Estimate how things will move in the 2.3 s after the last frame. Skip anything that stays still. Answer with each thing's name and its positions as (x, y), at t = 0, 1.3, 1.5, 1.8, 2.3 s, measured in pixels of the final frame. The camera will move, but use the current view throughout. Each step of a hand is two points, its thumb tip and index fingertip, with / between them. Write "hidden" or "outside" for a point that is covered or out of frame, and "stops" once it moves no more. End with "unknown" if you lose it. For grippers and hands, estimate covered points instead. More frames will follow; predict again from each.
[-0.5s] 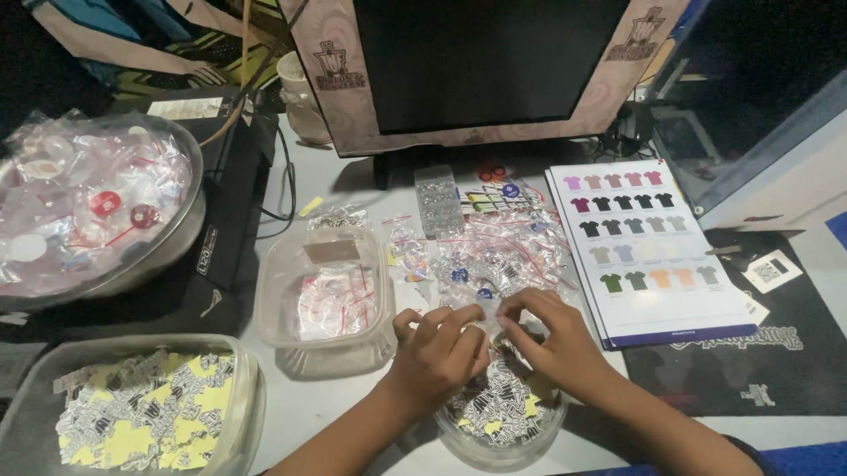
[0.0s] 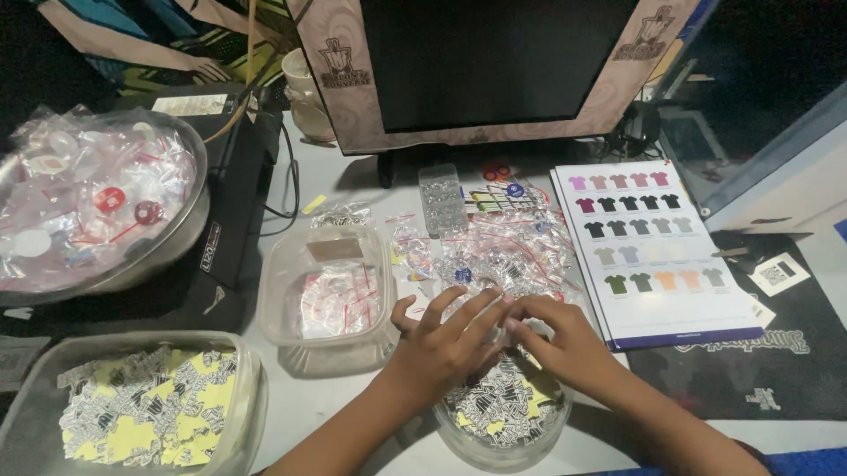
small clear zip bag: (500, 324) (482, 318) (485, 319) (490, 326) (495, 329)
small black-and-white sticker: hidden (511, 345) (527, 307) (505, 320) (508, 321)
left hand: (499, 336)/(507, 302) (482, 326)/(478, 285) (488, 333)/(484, 293) (498, 343)/(495, 302) (497, 341)/(501, 303)
right hand: (509, 323)/(508, 329) (508, 342)/(505, 344) (527, 304)/(531, 310) (509, 322)/(509, 314) (508, 323)/(508, 305)

